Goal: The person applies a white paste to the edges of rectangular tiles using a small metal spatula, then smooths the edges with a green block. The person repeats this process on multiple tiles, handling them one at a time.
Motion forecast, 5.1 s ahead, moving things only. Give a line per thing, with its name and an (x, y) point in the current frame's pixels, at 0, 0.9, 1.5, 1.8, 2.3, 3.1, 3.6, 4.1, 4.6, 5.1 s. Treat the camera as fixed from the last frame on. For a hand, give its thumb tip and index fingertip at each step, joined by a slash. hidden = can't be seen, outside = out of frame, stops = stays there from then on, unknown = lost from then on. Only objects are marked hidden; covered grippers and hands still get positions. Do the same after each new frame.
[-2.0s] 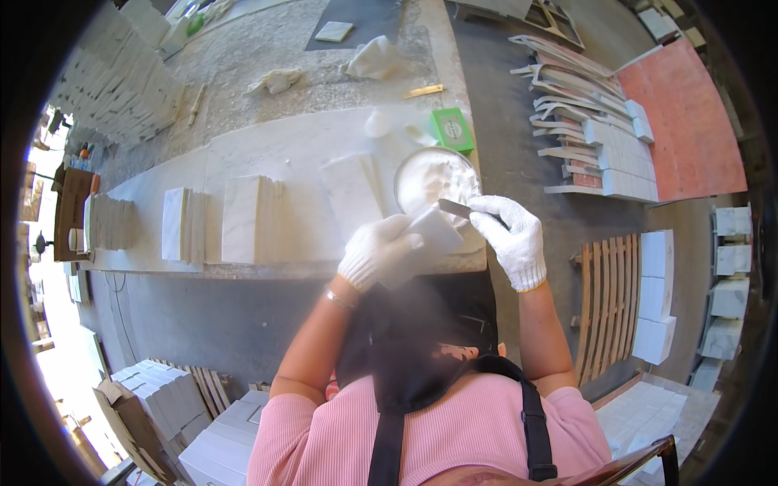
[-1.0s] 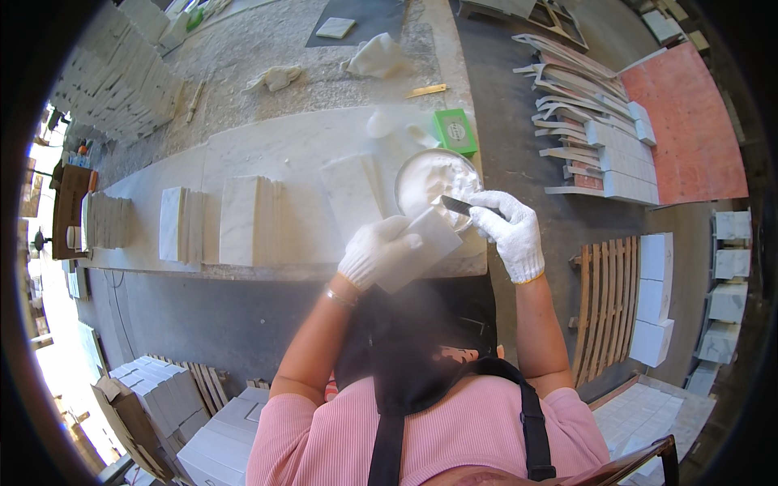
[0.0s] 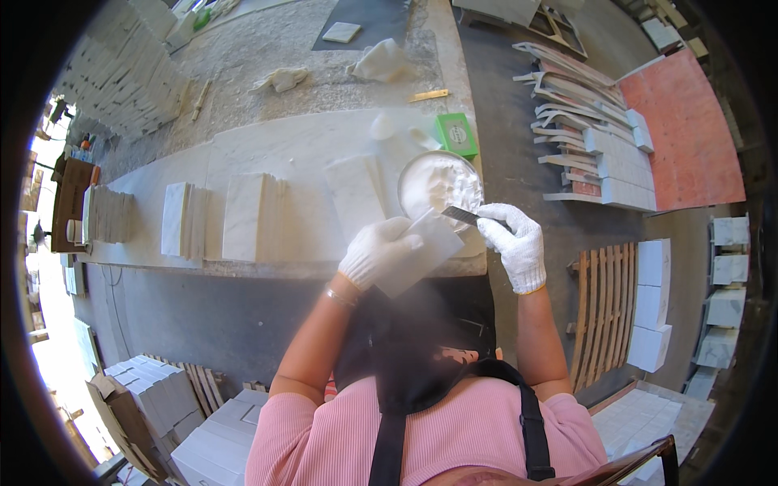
small metal spatula: (467, 217) (469, 197) stops
small white squeeze bottle: (383, 126) (385, 122) (494, 214) (493, 218) (492, 218) (492, 218) (432, 138) (395, 136) stops
left hand: (416, 242)/(412, 232) (417, 241)/(412, 229) (425, 241)/(417, 231) (425, 243)/(418, 231) (424, 244)/(418, 231) (426, 245)/(418, 231) (425, 239)/(421, 231) (420, 222)/(431, 232) (416, 234)/(408, 224) (415, 235)/(405, 225)
right hand: (483, 224)/(482, 212) (381, 125)/(382, 115) (490, 225)/(488, 208) (487, 230)/(483, 211) (485, 234)/(485, 212) (486, 232)/(485, 210) (429, 150)/(430, 131) (404, 134)/(394, 124) (470, 201)/(472, 190) (476, 192)/(468, 184)

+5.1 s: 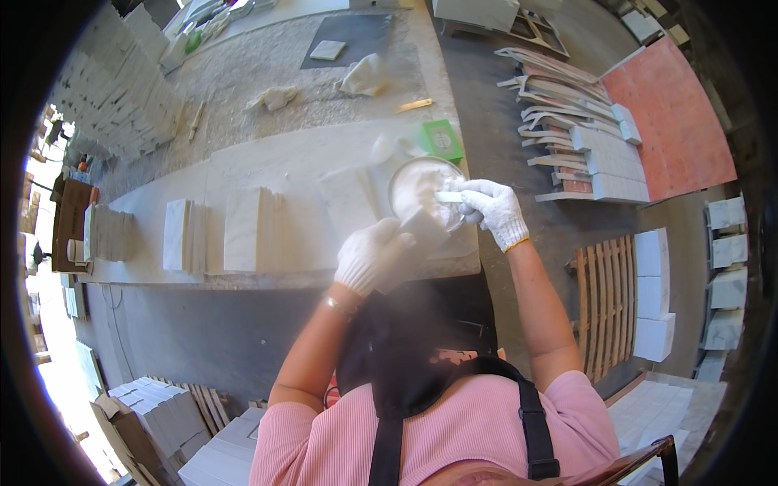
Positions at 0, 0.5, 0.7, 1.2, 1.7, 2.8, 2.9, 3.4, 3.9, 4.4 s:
white rectangular marble tile: (410, 248) (414, 246) (413, 246) (412, 234) (344, 228) (359, 221) stops
small metal spatula: (455, 197) (457, 200) (457, 198) (463, 202) (464, 209) (425, 249) (416, 244) (378, 242) (375, 241) (381, 247)
left hand: (408, 239)/(398, 230) (414, 239)/(401, 228) (413, 238)/(401, 228) (409, 221)/(426, 229) (360, 235)/(356, 224) (365, 218)/(361, 189) (361, 216)/(358, 187) (362, 215)/(364, 195) stops
right hand: (463, 194)/(456, 187) (477, 198)/(467, 191) (475, 199)/(466, 189) (481, 210)/(480, 194) (484, 216)/(486, 205) (436, 260)/(437, 254) (431, 255)/(430, 238) (398, 250)/(395, 233) (401, 250)/(392, 235) (401, 258)/(396, 241)

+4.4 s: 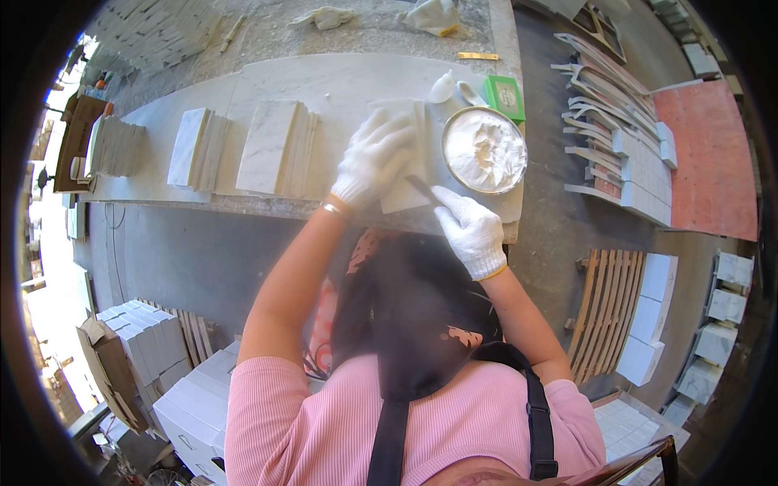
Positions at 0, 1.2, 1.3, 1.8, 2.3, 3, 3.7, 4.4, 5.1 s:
small metal spatula: (425, 192) (420, 189) (417, 188) (437, 188) (419, 178) (495, 174) (410, 167) (424, 167) (438, 166)
left hand: (404, 155)/(410, 133) (402, 154)/(409, 137) (402, 154)/(410, 138) (410, 149)/(409, 111) (393, 170)/(424, 115) (381, 160)/(380, 142) (391, 153)/(405, 146) (400, 153)/(405, 149) (394, 148)/(406, 148)
right hand: (438, 210)/(437, 190) (432, 202)/(429, 184) (429, 203)/(426, 185) (444, 210)/(447, 188) (421, 191)/(422, 185) (494, 185)/(493, 176) (438, 173)/(425, 156) (449, 185)/(442, 163) (448, 187)/(452, 162)

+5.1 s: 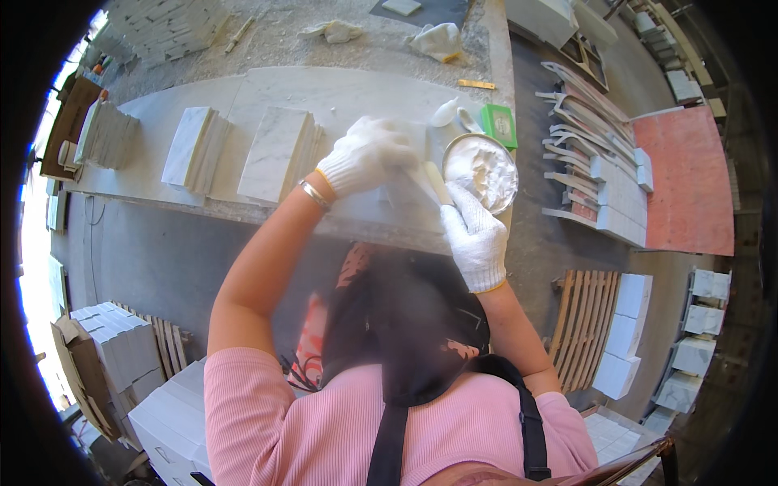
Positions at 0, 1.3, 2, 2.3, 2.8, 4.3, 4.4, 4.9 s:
white rectangular marble tile: (411, 180) (409, 178) (410, 205) (410, 265) (430, 271) (462, 220) (464, 220) (473, 220)
small metal spatula: (439, 187) (433, 184) (440, 247) (527, 215) (516, 278) hidden (513, 230) (466, 212)
left hand: (396, 167)/(408, 168) (394, 168)/(411, 165) (405, 197)/(397, 182) (417, 247)/(408, 230) (433, 255)/(420, 249) (456, 223)/(458, 205) (461, 227)/(461, 205) (463, 230)/(471, 206)
right hand: (447, 207)/(453, 184) (443, 201)/(449, 177) (460, 251)/(453, 234) (530, 229)/(523, 216) (514, 288)/(505, 278) (488, 252)/(489, 241) (511, 243)/(511, 234) (489, 217)/(481, 197)

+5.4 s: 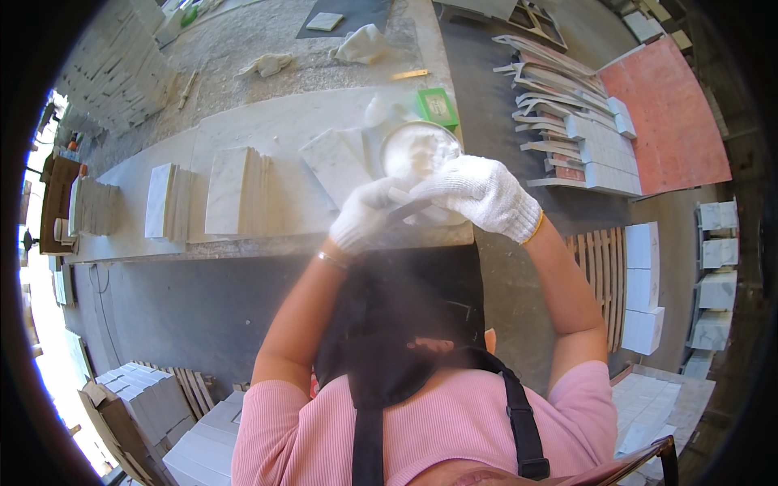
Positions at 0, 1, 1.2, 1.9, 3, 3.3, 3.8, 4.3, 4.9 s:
white rectangular marble tile: (416, 209) (411, 219) (404, 220) (411, 215) (422, 211) (424, 212) (419, 212) (415, 215) (427, 219)
small metal spatula: (411, 209) hidden hidden (408, 219) (428, 203) (432, 209) (432, 208) (434, 207) (461, 225)
left hand: (415, 210)/(420, 198) (407, 212)/(407, 193) (406, 212)/(402, 198) (421, 217)/(420, 199) (421, 225)/(420, 189) (421, 227)/(420, 192) (420, 222)/(417, 190) (417, 226)/(417, 201) (433, 227)/(431, 203)
right hand: (440, 199)/(416, 192) (417, 197)/(392, 192) (445, 212)/(427, 199) (436, 205)/(415, 200) (457, 223)/(446, 199) (462, 223)/(451, 200) (456, 229)/(452, 199) (446, 236)/(444, 206) (448, 247)/(444, 234)

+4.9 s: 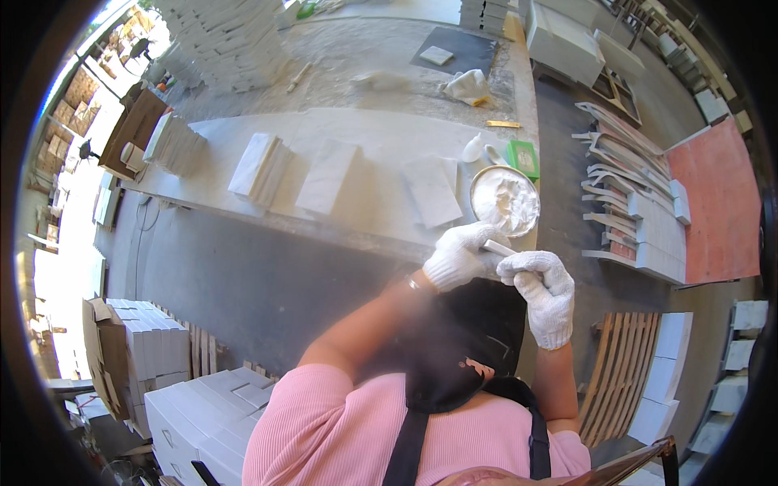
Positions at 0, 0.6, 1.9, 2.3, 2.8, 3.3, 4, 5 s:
white rectangular marble tile: (498, 252) (458, 277) (460, 292) (461, 300) (467, 286) (468, 288) (441, 278) (460, 234)
small metal spatula: (528, 261) (542, 280) (523, 222) (523, 222) (523, 222) (523, 222) (523, 222) hidden
green sanding block: (523, 159) (523, 159) (523, 159) (523, 159) (523, 159) (523, 159) (523, 159) (516, 207)
left hand: (502, 259)/(505, 239) (470, 266)/(465, 250) (428, 262)/(459, 273) (437, 289)/(445, 284) (440, 288)/(455, 289) (452, 268)/(458, 232) (454, 264)/(446, 259) (472, 216)/(467, 221)
right hand: (515, 274)/(514, 263) (547, 289)/(546, 280) (498, 257)/(488, 262) (502, 284)/(488, 283) (506, 293)/(496, 284) (501, 295)/(494, 282) (553, 201)/(559, 190) (524, 244)/(522, 186)

